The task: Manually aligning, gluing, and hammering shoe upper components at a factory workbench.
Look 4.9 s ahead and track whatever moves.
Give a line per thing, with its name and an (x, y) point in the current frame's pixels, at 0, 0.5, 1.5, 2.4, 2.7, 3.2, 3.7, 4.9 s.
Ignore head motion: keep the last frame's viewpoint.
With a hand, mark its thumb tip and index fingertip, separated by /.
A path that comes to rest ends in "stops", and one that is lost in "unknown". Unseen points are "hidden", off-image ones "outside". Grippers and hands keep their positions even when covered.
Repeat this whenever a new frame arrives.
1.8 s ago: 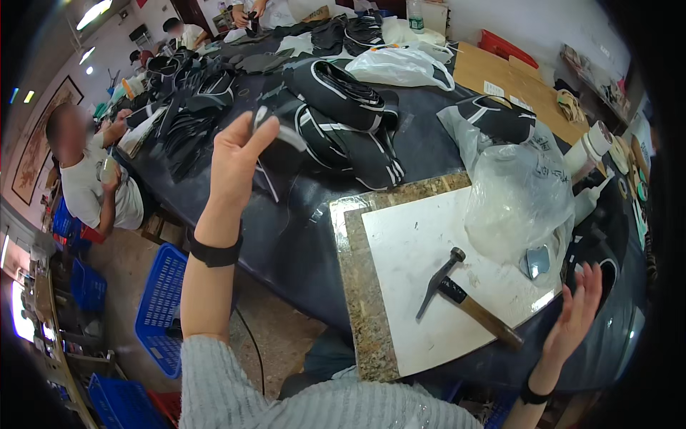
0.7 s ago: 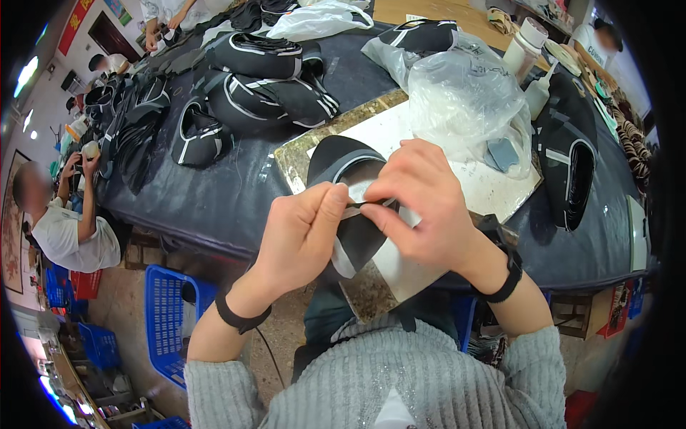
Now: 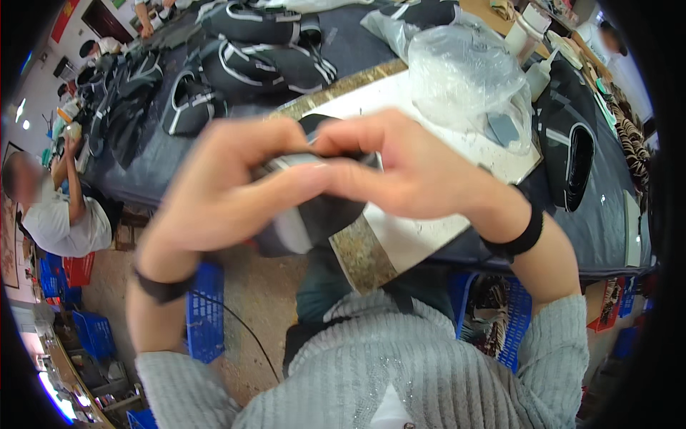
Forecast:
black shoe upper with gray trim: (319, 198) (343, 315) (370, 277) (359, 280) (355, 280) (356, 279) (382, 284) (380, 285)
left hand: (317, 173)/(297, 182) (346, 309)/(330, 300) (374, 299)/(373, 283) (346, 255)/(343, 248) (341, 254)/(339, 246) (337, 258)/(337, 253) (366, 275)/(372, 259) (366, 275)/(374, 256)
right hand: (309, 179)/(317, 176) (350, 298)/(353, 285) (398, 263)/(399, 259) (389, 287)/(377, 268) (397, 289)/(373, 268) (390, 286)/(376, 268) (402, 295)/(387, 280) (390, 267)/(394, 261)

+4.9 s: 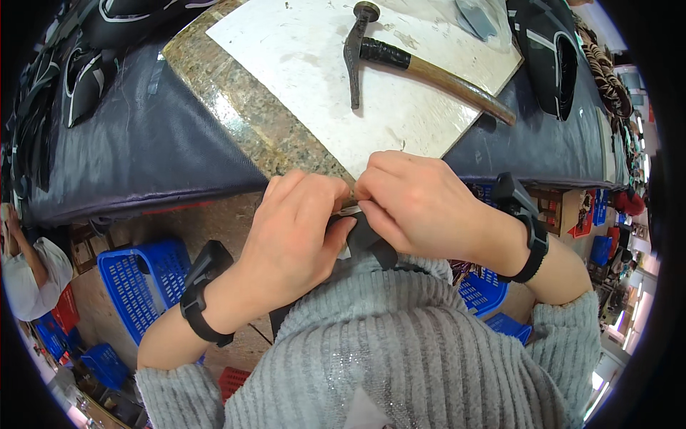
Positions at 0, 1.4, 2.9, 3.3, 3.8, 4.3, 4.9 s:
black shoe upper with gray trim: (362, 234) (371, 240) (376, 232) (375, 239) (372, 246) (367, 242) (358, 250)
hammer with wooden handle: (414, 64) (414, 64) (460, 119) (450, 218) (434, 231) (446, 220) (424, 234)
left hand: (340, 222)/(346, 198) (342, 235)/(345, 207) (342, 252)/(356, 219) (342, 257)/(355, 225) (338, 251)/(357, 224) (339, 240)/(339, 231) (339, 244)/(338, 229)
right hand: (369, 206)/(374, 197) (405, 230)/(371, 214) (450, 161)/(441, 137) (451, 233)/(445, 203) (432, 249)/(439, 217) (435, 240)/(442, 211) (421, 255)/(436, 224)

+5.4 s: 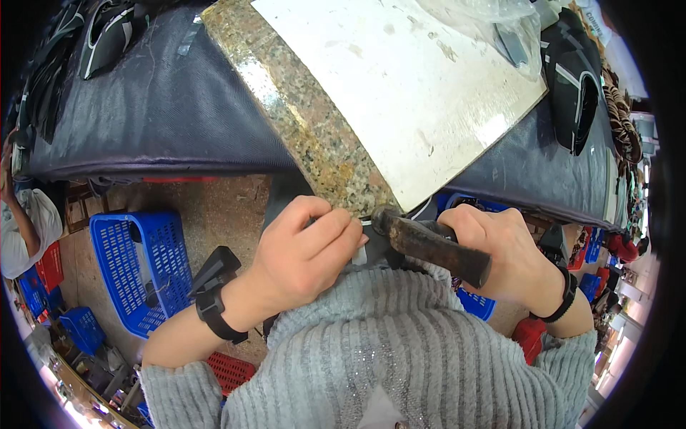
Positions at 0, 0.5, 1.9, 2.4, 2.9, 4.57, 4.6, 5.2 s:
black shoe upper with gray trim: (371, 246) (373, 253) (380, 242) (382, 239) (384, 237) (395, 233) (394, 233) (385, 241)
hammer with wooden handle: (437, 238) (431, 237) (450, 237) (478, 229) (420, 167) (462, 182) (472, 193) (444, 233)
left hand: (353, 238)/(357, 225) (356, 240)/(353, 227) (356, 240)/(362, 217) (360, 236)/(364, 216) (355, 203)/(353, 196) (351, 243)/(370, 217) (352, 242)/(371, 217) (349, 239)/(361, 218)
right hand: (430, 261)/(449, 232) (429, 258)/(443, 232) (457, 251)/(460, 230) (450, 253)/(461, 224) (385, 224)/(414, 177) (421, 226)/(442, 194) (429, 230)/(449, 199) (445, 251)/(453, 232)

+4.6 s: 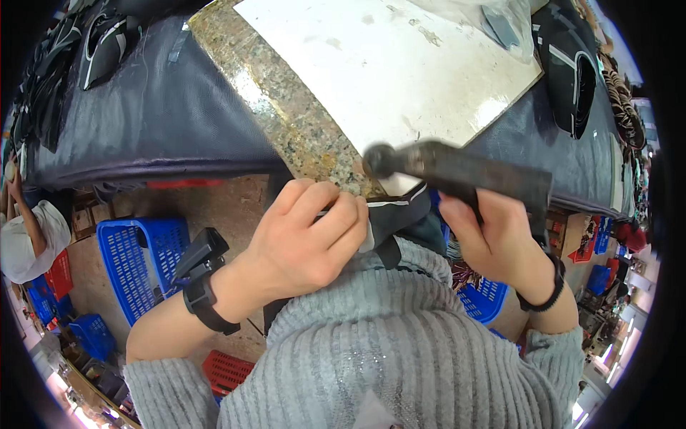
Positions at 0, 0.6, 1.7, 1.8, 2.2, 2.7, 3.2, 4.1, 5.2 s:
black shoe upper with gray trim: (384, 223) (376, 232) (370, 234) (371, 233) (368, 237) (362, 239) (352, 231) (369, 232) (38, 249)
hammer with wooden handle: (463, 177) (440, 222) (439, 219) (447, 218) (436, 226) (428, 223) (439, 227) (441, 207) (440, 72)
left hand: (342, 234)/(358, 207) (339, 231)/(349, 208) (328, 242)/(346, 213) (329, 242)/(347, 213) (330, 244)/(349, 214) (327, 246)/(339, 216) (333, 219)/(329, 198) (341, 233)/(353, 210) unknown
right hand: (420, 219)/(438, 185) (440, 241)/(447, 221) (424, 248)/(446, 221) (425, 246)/(446, 219) (422, 249)/(443, 215) (433, 239)/(438, 212) (433, 250)/(460, 224) (444, 213)/(445, 196) (511, 3)/(534, 0)

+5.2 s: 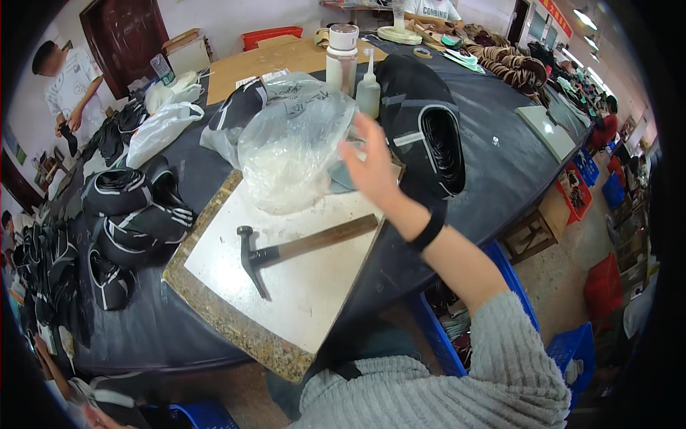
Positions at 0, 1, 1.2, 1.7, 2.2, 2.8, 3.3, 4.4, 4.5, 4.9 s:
black shoe upper with gray trim: (116, 408) (251, 252) (251, 252) (251, 252) (251, 252) (236, 256) (218, 256) stops
translucent glue squeeze bottle: (368, 97) (317, 137) (333, 157) (393, 171) (344, 153) (493, 54) (354, 47) (359, 106) (359, 108) (361, 115)
left hand: (99, 406)/(80, 392) (234, 186)/(220, 159) (262, 159)/(269, 159) (304, 194)/(279, 154) (351, 176)/(310, 130) (245, 246)/(250, 235) (205, 237)/(216, 219) (230, 232)/(229, 209) (231, 231)/(230, 209) (238, 233)/(233, 211)
right hand: (338, 147)/(356, 118) (326, 144)/(311, 102) (340, 168)/(320, 128) (380, 186)/(382, 138) (384, 146)/(356, 130) (488, 33)/outside (356, 39)/outside (368, 75)/(353, 66) (366, 77)/(351, 68) (365, 88)/(351, 77)

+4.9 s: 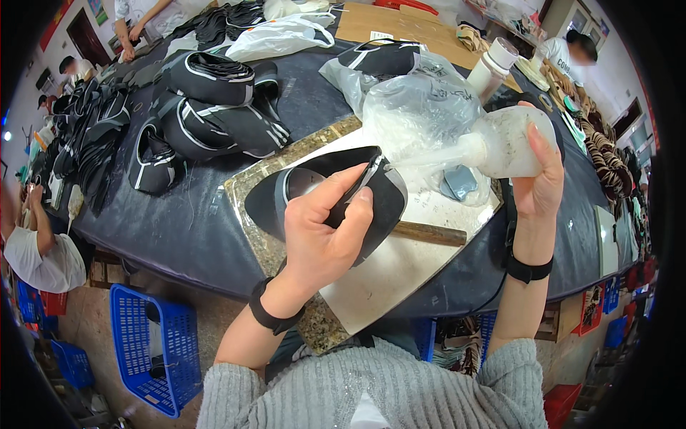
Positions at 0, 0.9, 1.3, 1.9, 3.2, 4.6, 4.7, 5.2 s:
translucent glue squeeze bottle: (508, 144) (518, 164) (484, 219) (481, 231) (446, 198) (587, 165) (564, 120) (552, 137)
left hand: (366, 193)/(368, 166) (374, 198)/(359, 149) (354, 167)/(364, 179) (300, 178)/(312, 186) (418, 236)/(412, 216) (232, 314)/(229, 293) (223, 291)/(226, 267) (240, 308)/(242, 293)
right hand: (533, 129)/(520, 106) (543, 162)/(539, 134) (516, 239)/(525, 196) (512, 250)/(512, 210) (485, 187)/(455, 172) (589, 166)/(586, 99) (559, 146)/(579, 103) (561, 131)/(561, 113)

